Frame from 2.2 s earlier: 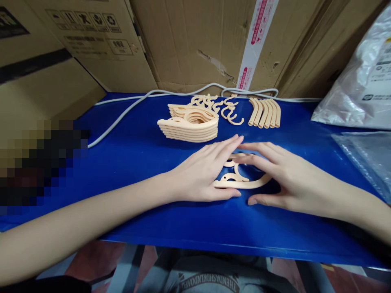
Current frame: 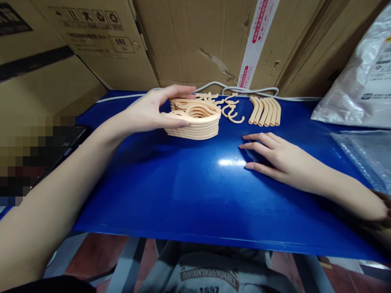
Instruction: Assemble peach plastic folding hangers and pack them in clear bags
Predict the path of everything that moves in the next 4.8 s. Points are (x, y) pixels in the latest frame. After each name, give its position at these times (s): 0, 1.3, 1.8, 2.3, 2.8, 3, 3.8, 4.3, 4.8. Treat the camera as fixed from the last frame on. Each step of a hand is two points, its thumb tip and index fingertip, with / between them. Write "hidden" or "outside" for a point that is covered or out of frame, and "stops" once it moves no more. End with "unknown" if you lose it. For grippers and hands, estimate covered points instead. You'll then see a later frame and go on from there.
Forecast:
peach curved hanger arm: (278, 111) (278, 111) (278, 111) (278, 111) (278, 111) (289, 117) (272, 137) (250, 167) (248, 161)
peach curved hanger arm: (274, 111) (274, 111) (274, 111) (274, 111) (274, 111) (284, 118) (273, 132) (251, 161) (250, 156)
left hand: (193, 126)/(195, 89) (181, 97)/(180, 93) (197, 105)/(192, 81) (233, 184)/(241, 159) (233, 184)/(241, 161) (233, 185)/(242, 161) (235, 175)/(251, 158) (231, 171)/(232, 159) (232, 169)/(232, 155)
right hand: (247, 166)/(239, 149) (248, 165)/(240, 148) (248, 165)/(240, 148) (266, 138)/(258, 130) (269, 131)/(268, 122) (279, 128)/(285, 130) (284, 151)/(289, 135) (265, 174)/(263, 168) (265, 166)/(255, 159)

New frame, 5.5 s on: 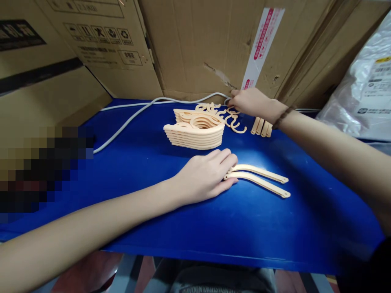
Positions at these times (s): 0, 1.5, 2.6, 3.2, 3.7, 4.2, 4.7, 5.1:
peach curved hanger arm: (257, 181) (278, 196) (231, 194) (231, 173) (235, 172) (237, 171) (242, 174) (231, 172)
peach curved hanger arm: (258, 171) (270, 185) stops
peach hanger hook: (232, 109) (251, 142) (266, 137) (262, 140) (266, 142) (263, 142) (262, 143) (260, 145)
left hand: (236, 177)/(230, 170) (246, 185)/(241, 184) (250, 142)/(261, 158) (237, 170)/(231, 174) (234, 173)/(231, 174) (238, 170)/(234, 171) (241, 172)/(241, 169) (244, 174)/(243, 169)
right hand: (236, 103)/(233, 107) (250, 155)/(255, 155) (255, 152)/(260, 147) (255, 154)/(252, 136) (256, 157)/(262, 146) (255, 156)/(246, 128) (255, 156)/(246, 130) (256, 160)/(244, 135)

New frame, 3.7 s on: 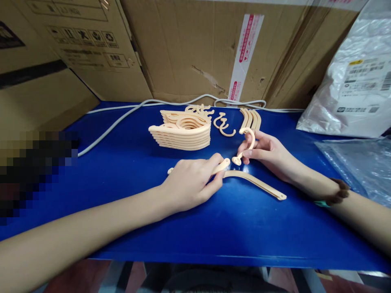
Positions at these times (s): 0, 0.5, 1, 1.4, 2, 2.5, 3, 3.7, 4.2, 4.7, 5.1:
peach curved hanger arm: (216, 169) (217, 166) (220, 167) (207, 165) (204, 166) (203, 171) (202, 175) (197, 176) (199, 177) (198, 174) (195, 171)
peach curved hanger arm: (255, 181) (255, 181) (255, 181) (255, 181) (255, 181) (255, 181) (251, 176) (253, 171) (264, 167) stops
peach hanger hook: (250, 140) (248, 140) (247, 141) (245, 143) (253, 144) (255, 148) (211, 143) (237, 131) (244, 142) (244, 142) (236, 139)
left hand: (220, 172)/(219, 173) (224, 169)/(221, 170) (226, 170)/(227, 167) (228, 172)/(229, 167) (229, 174)/(227, 163) (230, 178)/(230, 164) (227, 170)/(225, 173) (227, 165)/(227, 178) (232, 173)/(239, 177) (232, 172)/(233, 173) (232, 169)/(229, 170)
right hand: (240, 155)/(247, 144) (240, 154)/(232, 127) (240, 154)/(232, 129) (241, 158)/(230, 134) (241, 159)/(233, 133) (240, 164)/(230, 133) (239, 173)/(236, 170) (240, 181)/(246, 176) (236, 175)/(239, 170) (236, 175)/(242, 171) (234, 180)/(238, 174)

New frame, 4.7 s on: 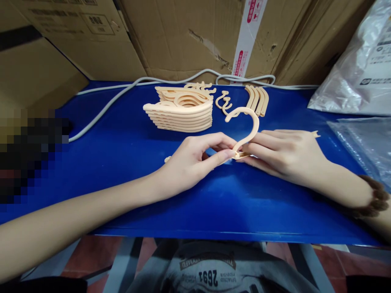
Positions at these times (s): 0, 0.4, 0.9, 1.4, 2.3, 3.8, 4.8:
peach curved hanger arm: (200, 155) (198, 152) (198, 151) (200, 153) (200, 153) (193, 153) (206, 153)
peach curved hanger arm: (275, 145) (273, 145) (273, 144) (275, 142) (274, 148) (270, 152) (247, 114)
peach hanger hook: (252, 119) (244, 115) (247, 123) (253, 126) (252, 124) (253, 123) (240, 116)
left hand: (238, 152)/(238, 154) (237, 150)/(234, 151) (236, 152)/(236, 154) (239, 155)/(238, 156) (238, 152)/(233, 158) (228, 160)/(232, 153) (236, 162)/(234, 148)
right hand: (241, 156)/(248, 153) (239, 161)/(243, 155) (239, 157)/(242, 151) (242, 154)/(248, 152) (239, 163)/(238, 155) (236, 160)/(237, 160) (244, 149)/(240, 140)

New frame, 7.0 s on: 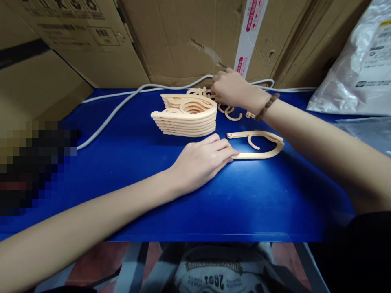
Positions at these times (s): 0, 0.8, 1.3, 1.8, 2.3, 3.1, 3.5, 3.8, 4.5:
peach curved hanger arm: (257, 133) (257, 134) (257, 134) (263, 135) (255, 133) (258, 125) (268, 125) (271, 118) (271, 118)
peach hanger hook: (250, 141) (251, 142) (251, 142) hidden hidden (252, 132) (256, 134) (259, 126) (260, 129)
small peach hanger clip: (211, 94) (221, 103) (226, 109) (231, 133) (240, 172) (227, 151) (228, 144) (230, 147) (227, 154)
left hand: (233, 157)/(237, 154) (235, 160)/(239, 157) (236, 160)/(239, 158) (241, 156)/(255, 142) (249, 182)/(228, 164) (229, 154)/(220, 160) (226, 148)/(220, 154) (229, 147)/(223, 159) (240, 158)/(220, 163)

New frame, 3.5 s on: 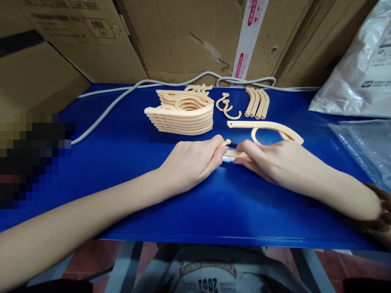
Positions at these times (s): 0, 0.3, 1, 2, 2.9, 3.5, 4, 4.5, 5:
peach curved hanger arm: (257, 156) (257, 153) (257, 157) (256, 158) (257, 158) (258, 161) (258, 161) (258, 171) (260, 182)
peach curved hanger arm: (266, 125) (270, 117) (270, 117) (270, 117) (262, 124) (259, 130) (257, 131) (253, 127) (261, 111)
peach hanger hook: (254, 134) (257, 126) (257, 129) (257, 129) (252, 133) (251, 138) (249, 138) (245, 137) hidden
small peach hanger clip: (225, 144) (227, 148) (222, 154) (224, 155) (224, 159) (223, 165) (222, 164) (226, 184) hidden
left hand: (222, 148)/(217, 154) (225, 147)/(219, 159) (236, 159)/(215, 164) (234, 159)/(215, 163) (236, 162)/(211, 159) (238, 166)/(207, 165) (233, 164)/(208, 164) (246, 189)/(215, 177) (241, 216)/(213, 198)
right hand: (240, 160)/(243, 157) (244, 156)/(245, 148) (246, 159)/(244, 155) (245, 161)/(244, 156) (245, 163)/(241, 162) (245, 167)/(239, 168) (244, 166)/(239, 166) (241, 171)/(245, 164) (253, 135)/(254, 131)

